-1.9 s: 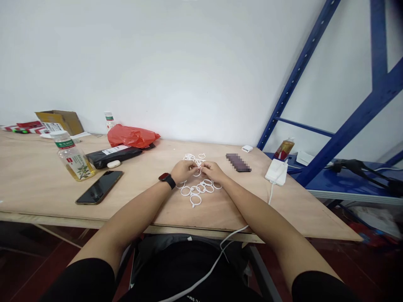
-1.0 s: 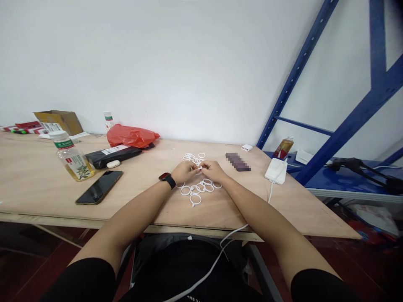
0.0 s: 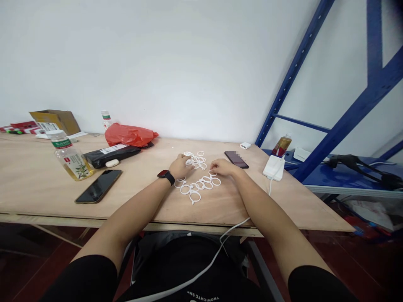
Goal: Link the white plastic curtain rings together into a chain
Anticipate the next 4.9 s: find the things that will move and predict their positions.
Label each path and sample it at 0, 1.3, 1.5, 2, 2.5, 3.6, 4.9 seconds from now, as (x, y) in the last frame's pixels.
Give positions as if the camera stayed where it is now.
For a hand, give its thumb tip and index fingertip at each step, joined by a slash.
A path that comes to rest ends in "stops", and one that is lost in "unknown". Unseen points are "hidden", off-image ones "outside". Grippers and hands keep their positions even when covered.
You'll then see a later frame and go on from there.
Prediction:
white plastic curtain ring: (213, 173) (197, 164) (197, 164) (196, 165) (197, 164) hidden hidden
left hand: (193, 166)/(191, 157) (195, 163)/(198, 161) (194, 163)/(199, 159) (193, 164)/(200, 162) (190, 163)/(193, 152) (194, 162)/(197, 163) (196, 164)/(196, 158)
right hand: (211, 172)/(211, 171) (201, 166)/(200, 165) (199, 168)/(200, 167) (199, 167)/(200, 169) (200, 164)/(200, 165) (196, 167)/(195, 165) (206, 160)/(200, 156)

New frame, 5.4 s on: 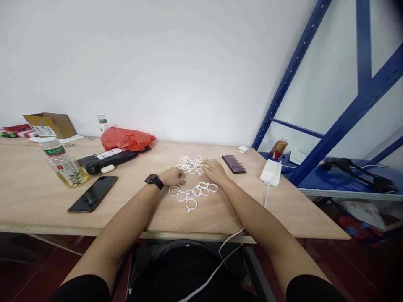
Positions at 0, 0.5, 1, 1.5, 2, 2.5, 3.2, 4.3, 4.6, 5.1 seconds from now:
white plastic curtain ring: (182, 181) (191, 175) (194, 173) (195, 174) (194, 169) hidden hidden hidden hidden hidden
white plastic curtain ring: hidden hidden hidden hidden (203, 185) (198, 184) (193, 173) (195, 175) (195, 176) (191, 176)
left hand: (185, 181)/(182, 181) (193, 173)/(193, 174) (195, 173)/(194, 173) (196, 176)/(195, 177) (188, 166)/(189, 165) (195, 178)/(196, 180) (194, 168)/(196, 166) (191, 171)/(194, 171) (193, 171)/(194, 171) (189, 170)/(192, 170)
right hand: (203, 166)/(200, 165) (195, 174)/(191, 171) (197, 173)/(192, 173) (199, 174)/(194, 175) (204, 169)/(198, 167) (201, 182)/(198, 184) (196, 171)/(192, 169) (196, 171)/(193, 173) stops

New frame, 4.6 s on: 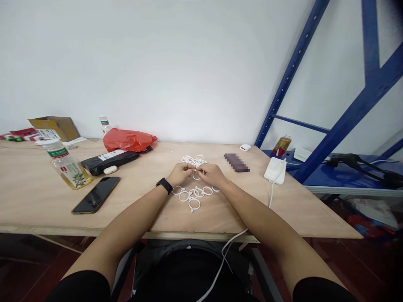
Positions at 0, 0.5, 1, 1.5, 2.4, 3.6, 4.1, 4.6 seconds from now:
white plastic curtain ring: (215, 188) (215, 188) (215, 188) (215, 185) (196, 175) hidden hidden hidden
white plastic curtain ring: (199, 193) (199, 193) (199, 193) (199, 193) (199, 193) (198, 190) (196, 176) (197, 174)
left hand: (194, 169)/(195, 169) (190, 169)/(193, 169) (189, 167)/(192, 164) (197, 180)/(199, 179) (194, 172)/(197, 171) (194, 173)/(197, 174) (197, 172)/(199, 171) (196, 174)/(198, 174)
right hand: (197, 170)/(195, 172) (194, 171)/(192, 172) (201, 163)/(199, 161) (218, 186)/(212, 182) (197, 173)/(196, 173) (199, 188)/(193, 186) (199, 173)/(197, 172) (200, 173)/(196, 172)

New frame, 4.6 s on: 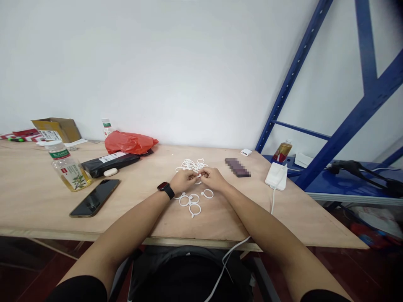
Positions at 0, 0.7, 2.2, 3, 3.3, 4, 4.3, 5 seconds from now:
white plastic curtain ring: (208, 194) (208, 194) (195, 178) hidden hidden hidden hidden hidden
white plastic curtain ring: (194, 198) (194, 198) (194, 198) (192, 195) (199, 176) (196, 174) stops
left hand: (197, 178)/(199, 179) (197, 174)/(198, 170) (191, 174)/(195, 175) (190, 169)/(193, 166) (195, 173)/(198, 170) (194, 173)/(197, 170) (192, 172)/(198, 169) (190, 171)/(194, 168)
right hand: (201, 178)/(198, 176) (207, 168)/(202, 164) (196, 178)/(197, 180) (192, 193)/(191, 192) (203, 177)/(201, 176) (198, 174)/(196, 174) (200, 171)/(198, 172) (197, 172)/(194, 173)

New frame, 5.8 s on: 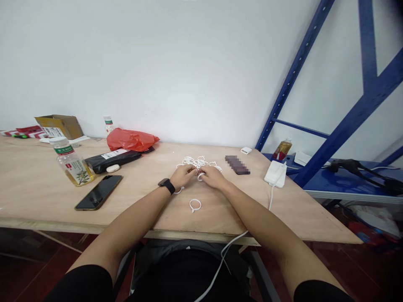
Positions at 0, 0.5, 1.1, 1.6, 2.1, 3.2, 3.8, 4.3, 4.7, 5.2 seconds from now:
white plastic curtain ring: (195, 204) (195, 204) (195, 204) (195, 204) (195, 204) (195, 204) (195, 183) (195, 179) (196, 171) (197, 172)
white plastic curtain ring: (201, 176) (199, 172) (199, 175) (210, 163) hidden hidden hidden hidden hidden hidden
white plastic curtain ring: (178, 190) (178, 190) (178, 190) (178, 190) (191, 177) (199, 171) hidden hidden hidden hidden
left hand: (198, 170)/(199, 173) (201, 174)/(201, 179) (197, 176)/(196, 179) (192, 181)/(187, 178) (190, 174)/(188, 175) (200, 175)/(195, 173) (194, 185)/(198, 182) (196, 177)/(196, 178) (197, 176)/(199, 164) (195, 172)/(197, 170)
right hand: (201, 175)/(199, 176) (199, 169)/(196, 172) (201, 175)/(195, 174) (210, 160)/(206, 157) (198, 171)/(195, 169) (204, 169)/(198, 166) (210, 169)/(202, 164) (197, 173)/(193, 170) (198, 172)/(195, 169) (199, 172)/(197, 170)

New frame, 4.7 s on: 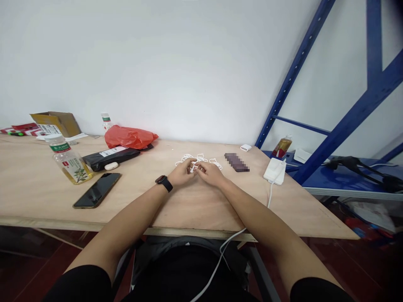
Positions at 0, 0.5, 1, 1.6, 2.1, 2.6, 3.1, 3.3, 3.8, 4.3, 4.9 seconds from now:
left hand: (196, 173)/(198, 161) (194, 169)/(196, 167) (197, 171)/(196, 171) (200, 172)/(200, 168) (192, 171)/(188, 162) (195, 175)/(192, 154) (197, 168)/(195, 150) (197, 166)/(195, 151) (197, 166)/(195, 152) (194, 165)/(193, 157) (192, 166)/(192, 167)
right hand: (197, 169)/(194, 166) (198, 169)/(196, 167) (199, 171)/(197, 174) (202, 169)/(200, 174) (206, 165)/(209, 153) (198, 171)/(202, 155) (192, 162)/(192, 149) (195, 158)/(192, 150) (198, 156)/(196, 156) (201, 152)/(200, 155) (195, 166)/(194, 160)

